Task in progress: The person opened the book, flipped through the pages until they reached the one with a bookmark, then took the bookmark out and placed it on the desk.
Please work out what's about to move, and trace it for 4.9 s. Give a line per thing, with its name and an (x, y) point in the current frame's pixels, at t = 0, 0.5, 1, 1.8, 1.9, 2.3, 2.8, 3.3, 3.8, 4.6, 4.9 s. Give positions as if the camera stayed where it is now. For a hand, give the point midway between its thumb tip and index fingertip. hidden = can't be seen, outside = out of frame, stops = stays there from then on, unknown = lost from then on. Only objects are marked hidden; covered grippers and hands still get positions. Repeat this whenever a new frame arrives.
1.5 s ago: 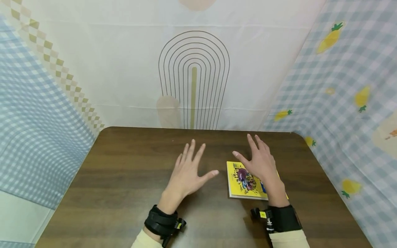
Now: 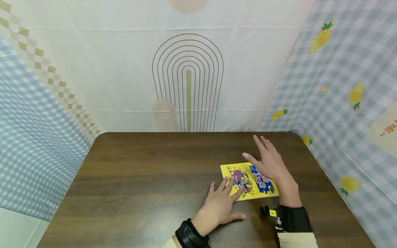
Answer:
yellow paperback book: (250, 180) (239, 173) (226, 167) (217, 166) (216, 166) (212, 167) (210, 167) (211, 167) (209, 168) (205, 171) (204, 172)
left hand: (247, 202) (238, 194) (228, 188) (219, 185) (218, 185) (221, 187) (223, 186) (217, 178) (196, 162) (189, 162) (188, 163)
right hand: (251, 144) (251, 145) (248, 145) (240, 151) (239, 151) (233, 156) (225, 164) unknown

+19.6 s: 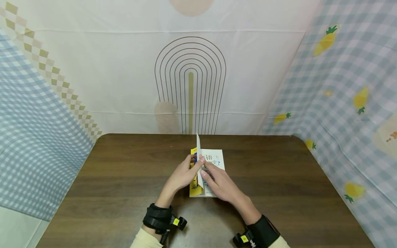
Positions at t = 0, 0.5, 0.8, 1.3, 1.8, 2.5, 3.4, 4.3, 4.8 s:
right hand: (202, 164) (203, 164) (203, 164) (209, 161) (217, 166) (218, 168) unknown

